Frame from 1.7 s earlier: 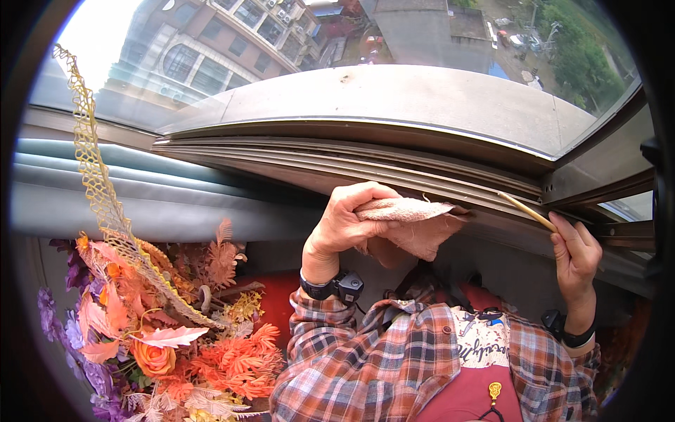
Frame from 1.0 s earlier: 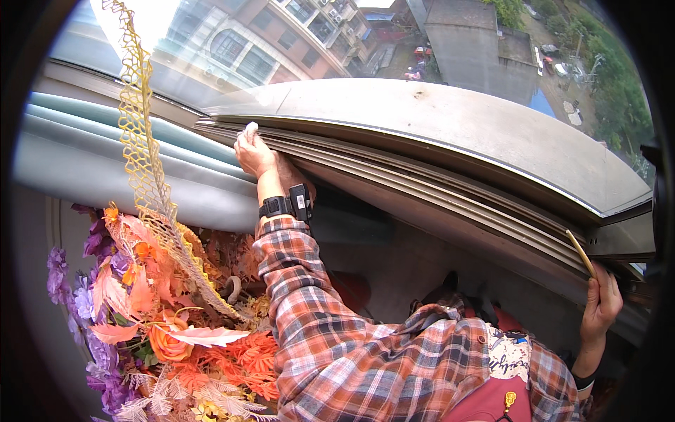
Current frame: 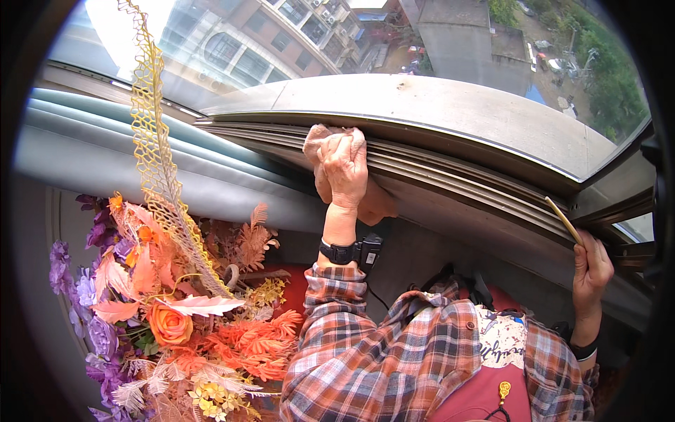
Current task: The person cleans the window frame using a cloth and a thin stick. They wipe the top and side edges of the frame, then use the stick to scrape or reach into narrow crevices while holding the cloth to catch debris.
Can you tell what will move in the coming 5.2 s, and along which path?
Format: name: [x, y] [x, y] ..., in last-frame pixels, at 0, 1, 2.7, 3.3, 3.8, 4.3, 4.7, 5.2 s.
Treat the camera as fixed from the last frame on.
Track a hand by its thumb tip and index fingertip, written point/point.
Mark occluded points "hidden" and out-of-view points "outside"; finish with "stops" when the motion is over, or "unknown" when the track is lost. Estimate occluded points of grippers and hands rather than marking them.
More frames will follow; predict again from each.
pinkish-beige cloth: [335, 164] [445, 160] [486, 198] [497, 208] [503, 214] [565, 242] [567, 262] [565, 233]
thin wooden stick: [564, 222] [573, 250] [591, 277] [602, 231] [581, 225] [579, 226] [607, 256] [627, 227]
left hand: [363, 139]/[358, 135] [474, 182]/[479, 175] [489, 195]/[500, 192] [529, 120]/[460, 61] [521, 172]/[500, 160] [571, 271]/[572, 233] [553, 258]/[572, 241] [511, 233]/[527, 218]
right hand: [577, 244]/[580, 229] [574, 261]/[578, 253] [589, 287]/[593, 281] [599, 252]/[604, 242] [585, 247]/[589, 238] [552, 251]/[555, 218] [584, 256]/[586, 249] [600, 214]/[605, 226]

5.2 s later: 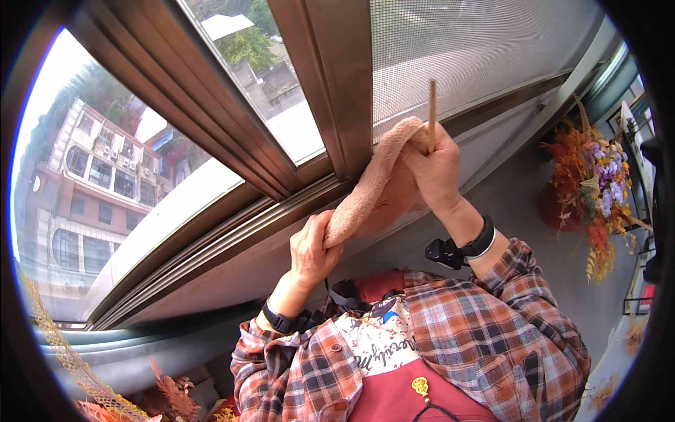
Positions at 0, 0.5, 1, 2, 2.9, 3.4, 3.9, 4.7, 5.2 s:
pinkish-beige cloth: [378, 190] [392, 176] [463, 143] [490, 167] [473, 177] [491, 183] [488, 176] [481, 185] [473, 203]
thin wooden stick: [431, 121] [433, 119] [487, 88] [537, 122] [502, 128] [518, 129] [515, 130] [514, 131] [505, 149]
brown-framed sliding glass window: [253, 79] [253, 79] [253, 79] [253, 79] [365, 57] [369, 42] [354, 62] [258, 102] [274, 114]
left hand: [338, 234]/[333, 213] [340, 227]/[342, 205] [422, 195]/[442, 186] [297, 159]/[262, 153] [295, 133]/[230, 146] [270, 100]/[204, 85] [228, 126]/[170, 122] [114, 243]/[88, 248] [86, 288]/[73, 295]
right hand: [392, 143]/[410, 144] [408, 127]/[423, 139] [478, 91]/[485, 105] [524, 132]/[524, 134] [490, 143]/[493, 147] [504, 142]/[505, 146] [503, 143]/[503, 144] [501, 144]/[498, 143] [494, 164]/[495, 162]

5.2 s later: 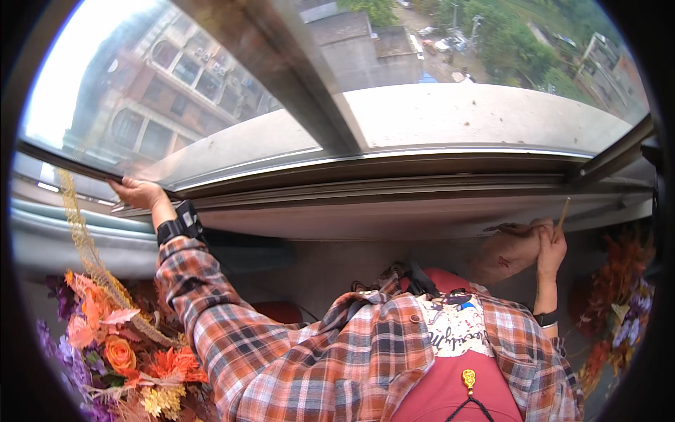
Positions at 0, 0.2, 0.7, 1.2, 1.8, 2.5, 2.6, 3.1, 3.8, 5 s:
pinkish-beige cloth: [506, 253] [508, 254] [532, 251] [541, 257] [558, 293] [552, 272] [554, 266] [559, 270] [516, 228] [522, 239]
thin wooden stick: [561, 219] [557, 223] [569, 217] [577, 228] [590, 269] [587, 245] [589, 239] [602, 235] [587, 173] [589, 201]
brown-framed sliding glass window: [359, 79] hidden hidden hidden hidden hidden hidden hidden [295, 44] [408, 69]
left hand: [123, 177]/[108, 179] [133, 170]/[112, 177] [234, 136]/[207, 122] [585, 137]/[599, 85] unknown
right hand: [543, 229]/[547, 227] [542, 230]/[545, 235] [556, 223]/[557, 233] [568, 233]/[567, 243] [581, 271]/[578, 280] [578, 247]/[577, 257] [579, 244]/[578, 254] [587, 236]/[585, 243] [565, 182]/[562, 185] [566, 203]/[565, 210]

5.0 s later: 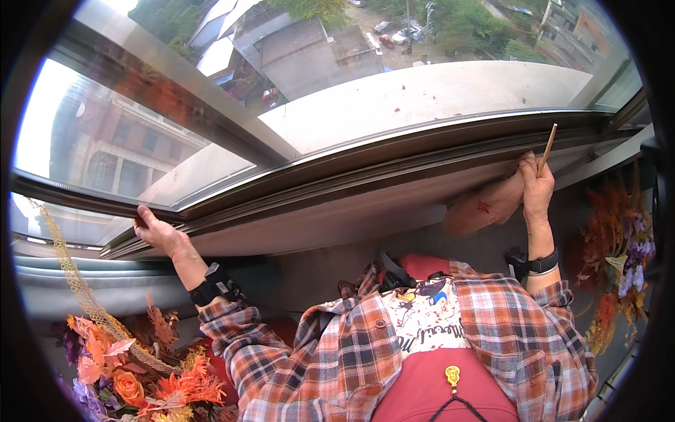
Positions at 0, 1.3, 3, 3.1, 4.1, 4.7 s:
pinkish-beige cloth: [487, 205] [480, 207] [462, 225] [458, 231] [278, 267] [188, 227]
thin wooden stick: [546, 151] [538, 141] [476, 174] [461, 181] [359, 187] [377, 186]
brown-framed sliding glass window: [337, 74] [394, 33] [370, 62] stops
left hand: [138, 205]/[139, 208] [271, 151]/[214, 149] [256, 213]/[216, 191] [307, 234]/[268, 201] [254, 256]/[242, 251] [227, 206]/[217, 202]
right hand: [522, 159]/[524, 166] [517, 153]/[517, 156] [467, 183]/[472, 184] [444, 194]/[451, 193] [374, 191]/[345, 179] [390, 189]/[367, 177]

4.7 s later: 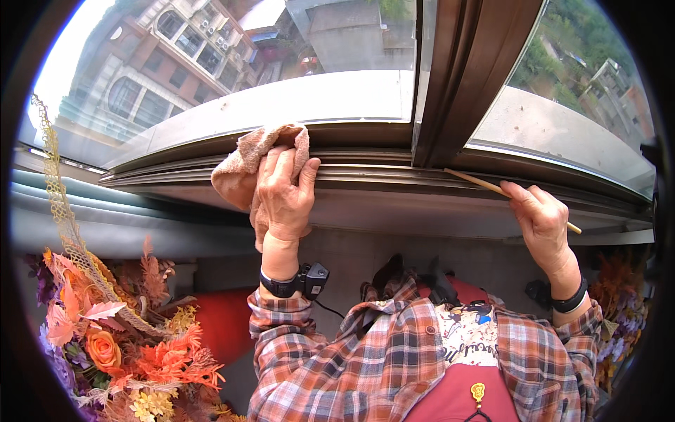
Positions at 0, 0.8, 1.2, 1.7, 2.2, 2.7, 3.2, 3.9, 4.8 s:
pinkish-beige cloth: [251, 169] [350, 177] [411, 198] [421, 209] [408, 201] [423, 203] [429, 201] [502, 202] [544, 213]
thin wooden stick: [508, 194] [578, 226] [595, 245] [634, 243] [630, 239] [599, 236] [578, 213] [564, 221] [587, 241]
left hand: [319, 158]/[303, 148] [388, 185]/[393, 173] [411, 171]/[414, 161] [383, 170]/[384, 150] [372, 162]/[377, 148] [389, 164]/[400, 153] [409, 160]/[412, 152] [514, 166]/[511, 159] [535, 214]/[540, 191]
right hand: [515, 201]/[506, 182] [575, 228]/[576, 213] [592, 243]/[597, 233] [632, 226]/[628, 225] [619, 225]/[618, 226] [592, 231]/[591, 216] [570, 209]/[566, 201] [557, 218]/[552, 196] [584, 232]/[589, 215]

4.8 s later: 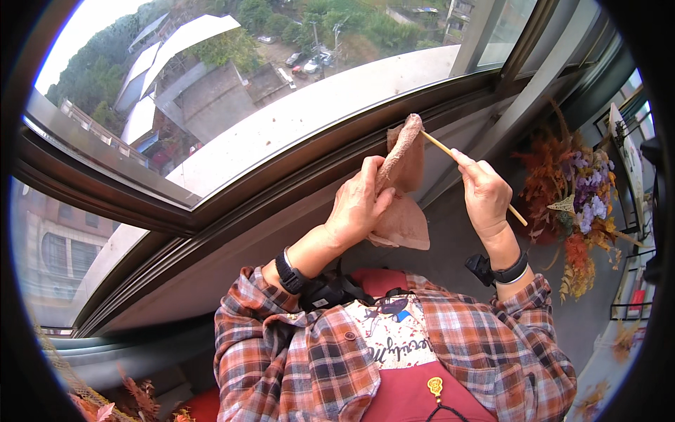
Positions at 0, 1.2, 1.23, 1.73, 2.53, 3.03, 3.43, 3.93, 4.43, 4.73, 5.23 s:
pinkish-beige cloth: [401, 185] [311, 227] [303, 230] [259, 242] [398, 171] [382, 217] [388, 218] [405, 218] [471, 200] [463, 178] [393, 184]
thin wooden stick: [472, 174] [416, 153] [405, 155] [325, 184] [508, 142] [390, 198] [407, 187] [400, 174] [540, 167] [538, 123] [475, 138]
left hand: [391, 192]/[383, 167] [261, 250]/[258, 244] [253, 255]/[249, 249] [219, 269]/[211, 265] [355, 207]/[364, 196] [382, 209]/[392, 178] [364, 208]/[386, 185] [396, 233]/[392, 179] [399, 241]/[399, 223] [373, 213]/[399, 194] [364, 165]/[369, 137]
right hand: [464, 168]/[455, 149] [405, 160]/[366, 164] [396, 165]/[355, 169] [299, 209]/[260, 202] [494, 143]/[487, 137] [400, 227]/[403, 207] [417, 206]/[417, 203] [413, 198]/[405, 198] [536, 155]/[528, 152] [524, 128]/[519, 132] [479, 156]/[484, 130]

